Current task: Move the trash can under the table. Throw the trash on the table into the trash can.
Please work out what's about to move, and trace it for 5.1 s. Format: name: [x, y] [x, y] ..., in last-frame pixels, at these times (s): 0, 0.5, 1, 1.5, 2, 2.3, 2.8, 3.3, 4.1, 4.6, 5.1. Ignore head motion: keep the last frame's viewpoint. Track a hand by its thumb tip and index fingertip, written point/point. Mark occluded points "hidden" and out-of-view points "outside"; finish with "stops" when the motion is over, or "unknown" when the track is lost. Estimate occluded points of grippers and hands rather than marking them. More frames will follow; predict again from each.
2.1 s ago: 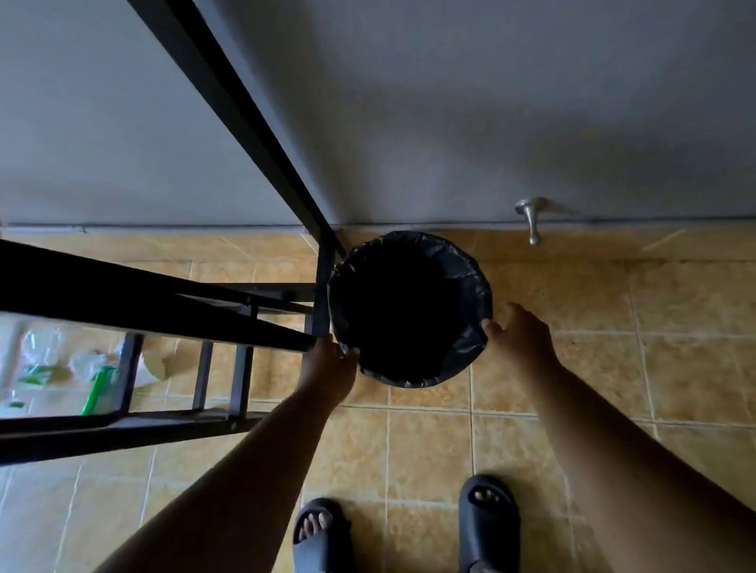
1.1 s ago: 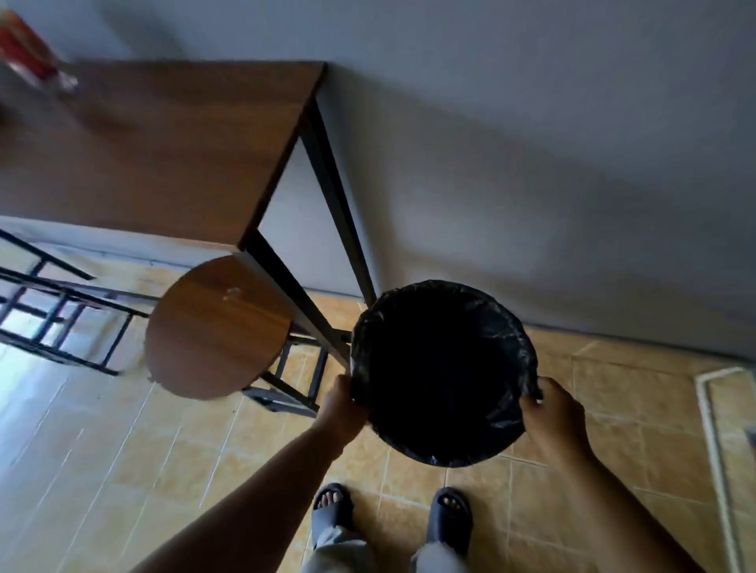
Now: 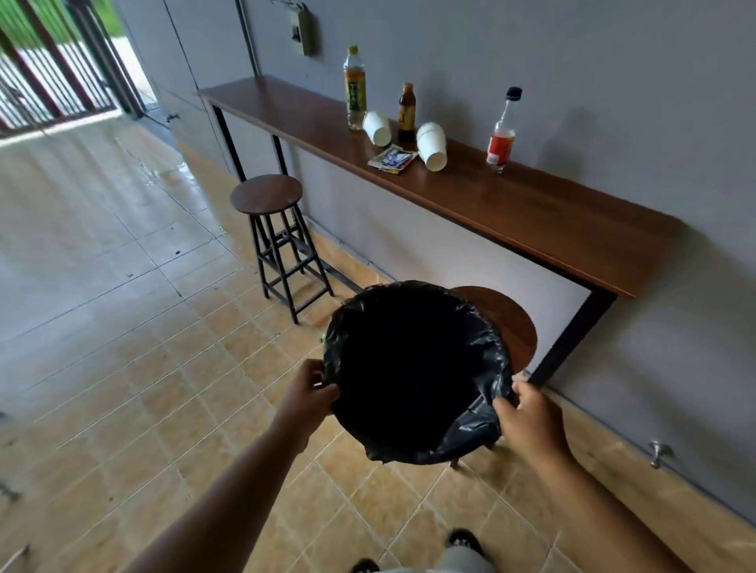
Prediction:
trash can with black liner: [418, 372] [342, 305] [343, 247] [337, 224] [340, 216] [347, 222] [349, 219] [354, 217] stops
colorful snack wrappers: [392, 158] [392, 158] [392, 158] [392, 158] [392, 158] [392, 158] [381, 155] [331, 173] [321, 164] stops
stacked white paper cups: [431, 147] [431, 147] [431, 147] [431, 147] [431, 147] [431, 147] [431, 147] [431, 147] [431, 147] [387, 140] [347, 229]
left hand: [337, 393]/[334, 373] [281, 327]/[273, 313] [292, 259]/[289, 249] [294, 222]/[299, 214] [304, 210]/[309, 205] [309, 210]/[314, 203] [310, 209]/[315, 204] stops
right hand: [499, 400]/[506, 391] [404, 314]/[414, 304] [394, 253]/[405, 249] [373, 240]/[378, 244] [376, 225]/[390, 231] [372, 162]/[380, 160] [367, 180]/[380, 165] [351, 197]/[342, 192] [401, 143]/[415, 130] [379, 151]/[402, 141] [357, 209]/[370, 199]

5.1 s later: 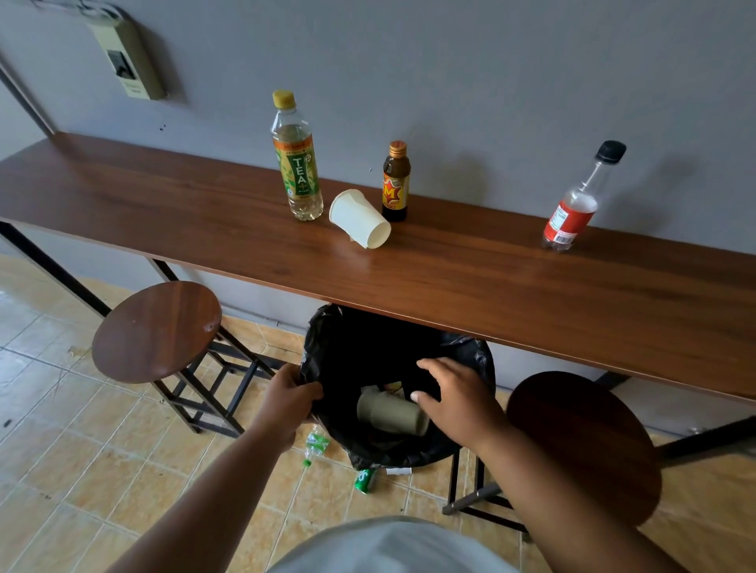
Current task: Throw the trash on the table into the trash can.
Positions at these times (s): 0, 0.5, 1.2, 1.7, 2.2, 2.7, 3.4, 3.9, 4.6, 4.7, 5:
trash can with black liner: [398, 386] [406, 391] [397, 387] [383, 387] [354, 383] [339, 384] [344, 383] [345, 382] [340, 375] [341, 376] [340, 381]
clear bottle with red label: [578, 206] [584, 203] [408, 324] [348, 388] stops
white paper cup: [359, 219] [359, 219] [359, 219] [359, 219] [353, 214] [300, 279] [272, 343] stops
small brown bottle with orange cap: [396, 182] [396, 182] [396, 182] [396, 182] [396, 182] [396, 182] [396, 182] [396, 182] [325, 373] [328, 392] [297, 428]
left hand: [319, 394]/[316, 377] [328, 401]/[325, 387] [325, 399]/[321, 381] [304, 409]/[301, 392] [274, 415]/[268, 400] [264, 415]/[257, 401] [267, 415]/[260, 399] [264, 417]/[258, 401] [264, 408]/[257, 393] [263, 412]/[257, 395] [260, 419]/[254, 401]
right hand: [414, 390]/[417, 356] [563, 210]/[607, 200] [408, 356]/[413, 316] [379, 378]/[381, 353] [350, 235]/[381, 203] [329, 306]/[340, 274] [344, 264]/[346, 255] [382, 182]/[404, 162] [299, 374]/[313, 347] [300, 393]/[313, 365] [307, 385]/[311, 375]

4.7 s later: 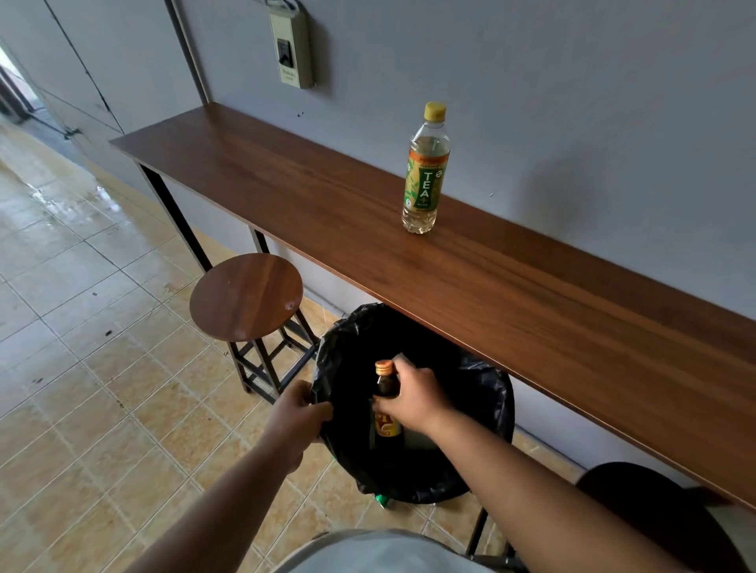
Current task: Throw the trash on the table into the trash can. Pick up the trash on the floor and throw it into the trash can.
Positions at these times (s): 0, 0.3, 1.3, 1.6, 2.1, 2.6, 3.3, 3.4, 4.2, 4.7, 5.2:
trash can with black liner: [413, 403] [411, 408] [385, 402] [379, 403] [363, 419] [348, 436] [324, 449] [318, 450] [298, 453] [283, 454] [281, 455]
small brown bottle with orange cap: [386, 406] [345, 429] stops
tea bottle with yellow cap: [425, 169] [425, 169] [418, 172] [381, 223] [353, 421] [287, 458] stops
left hand: [331, 414]/[328, 394] [327, 420]/[324, 399] [302, 419]/[302, 399] [297, 418]/[297, 400] [280, 433]/[283, 415] [267, 443]/[270, 428] [247, 484]/[247, 468] [246, 481]/[245, 467] [259, 469]/[265, 455] [243, 469]/[248, 456] [250, 439]/[232, 432]
right hand: [371, 407]/[388, 382] [375, 399]/[380, 388] [397, 158]/[433, 135] [372, 213]/[400, 180] [327, 418]/[348, 392] [351, 400]/[362, 377] [401, 420]/[403, 396] [391, 423]/[393, 401] [342, 438]/[343, 424] [327, 438]/[328, 425] [328, 426]/[335, 420]

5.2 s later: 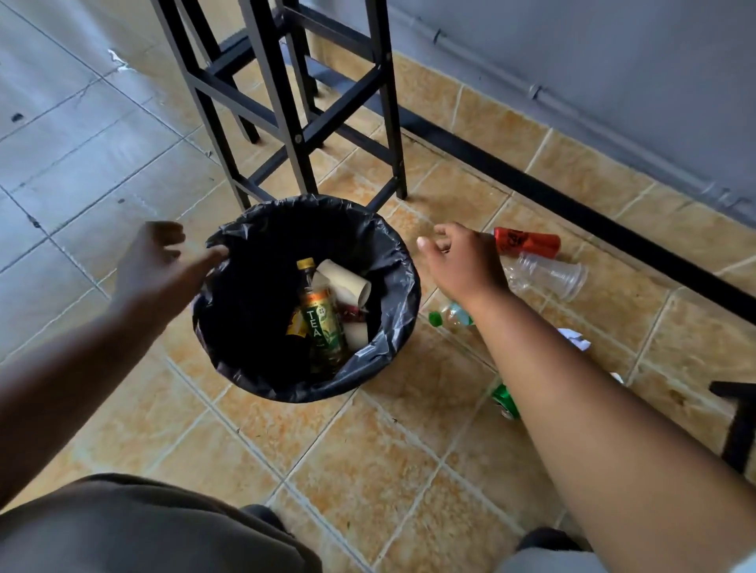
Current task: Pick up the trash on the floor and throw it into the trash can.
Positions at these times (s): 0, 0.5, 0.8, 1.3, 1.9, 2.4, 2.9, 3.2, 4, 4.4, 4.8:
crushed clear bottle with green label: [461, 313] [461, 313] [461, 313] [477, 293] [524, 229] [310, 202] [292, 290] [310, 296] [296, 268] stops
green Sprite can: [506, 401] [506, 401] [506, 401] [506, 383] [550, 294] [383, 231] [347, 291] [351, 285] stops
left hand: [227, 250]/[185, 234] [512, 253]/[494, 225] [491, 318]/[470, 294] [463, 320]/[453, 301] [508, 275]/[481, 246] [307, 270]/[285, 250] [296, 338]/[255, 335] [314, 318]/[280, 316] [535, 258]/[517, 237] [524, 255]/[519, 230] [506, 255]/[504, 244]
right hand: [424, 239]/[435, 232] [552, 294]/[544, 285] [552, 372]/[533, 341] [540, 374]/[520, 365] [571, 321]/[558, 283] [384, 242]/[385, 234] [335, 288]/[355, 286] [346, 261]/[373, 267] [607, 290]/[610, 295] [574, 288]/[586, 260] [561, 294]/[563, 275]

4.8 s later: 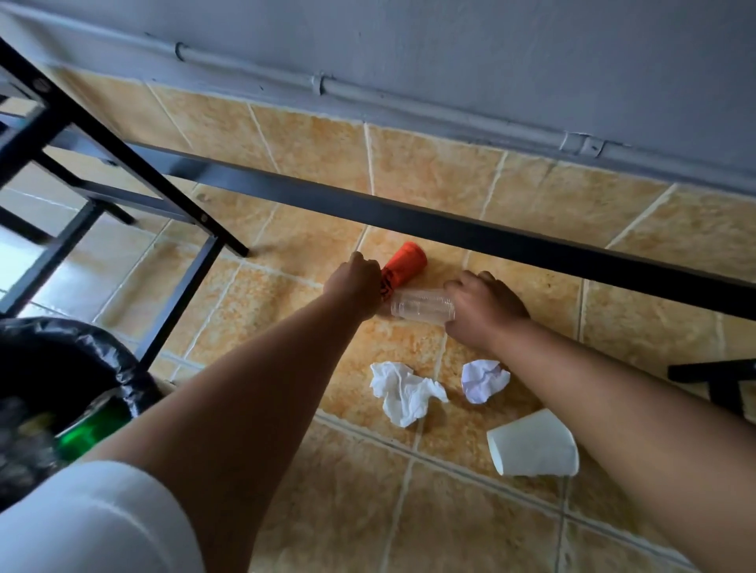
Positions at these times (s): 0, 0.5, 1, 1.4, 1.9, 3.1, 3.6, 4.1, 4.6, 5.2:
red Coca-Cola can: [399, 269] [359, 276] outside outside outside hidden hidden hidden hidden outside
clear plastic cup: [422, 306] [401, 317] [121, 324] outside [8, 544] [38, 523] stops
crumpled white tissue: [405, 392] [405, 392] [405, 392] [405, 392] [405, 392] [405, 392] [415, 398] [418, 403] [424, 411] [399, 399]
crumpled pale purple paper: [484, 379] [484, 379] [484, 379] [484, 379] [484, 379] [484, 379] [470, 380] [517, 414] [524, 450] [505, 423]
white paper cup: [533, 445] [533, 445] [533, 445] [533, 445] [533, 445] [533, 445] [533, 445] [533, 445] [509, 446] [496, 442]
left hand: [373, 291]/[370, 277] [323, 309]/[320, 294] outside outside outside [417, 386]/[403, 333] [395, 415]/[405, 364] [392, 395]/[391, 384] [395, 399]/[398, 387] [365, 384]/[366, 375]
right hand: [451, 322]/[449, 295] [423, 351]/[438, 318] [91, 415]/[153, 322] outside outside/[26, 435] [506, 392]/[498, 379] [484, 390]/[469, 370] [525, 441]/[512, 396] [534, 482]/[523, 445] [505, 463]/[505, 421]

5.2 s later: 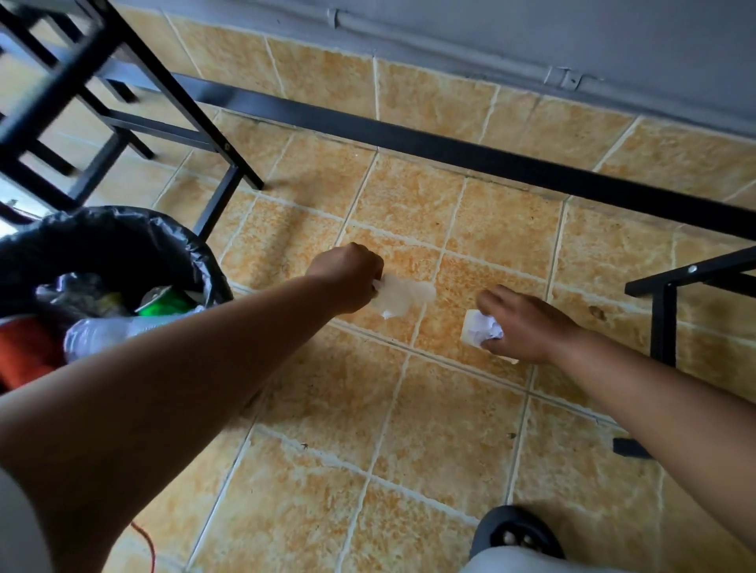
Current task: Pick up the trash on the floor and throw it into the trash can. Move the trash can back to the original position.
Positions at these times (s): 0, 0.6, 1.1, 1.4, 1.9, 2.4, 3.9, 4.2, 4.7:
trash can with black liner: [106, 295] [106, 295] [106, 295] [106, 295] [133, 338] outside hidden hidden hidden
crumpled white tissue: [400, 295] [171, 200] [6, 363] [5, 376] stops
crumpled pale purple paper: [487, 328] [338, 164] [148, 251] [139, 244] stops
white paper cup: [477, 332] [287, 205] [68, 294] [86, 285] [137, 249] stops
left hand: [373, 282]/[373, 277] [126, 213]/[122, 195] outside outside outside outside unknown
right hand: [484, 345]/[485, 314] [272, 215]/[295, 147] [26, 319]/[40, 246] [50, 272]/[84, 229] [198, 248]/[207, 256] outside/[12, 82] unknown

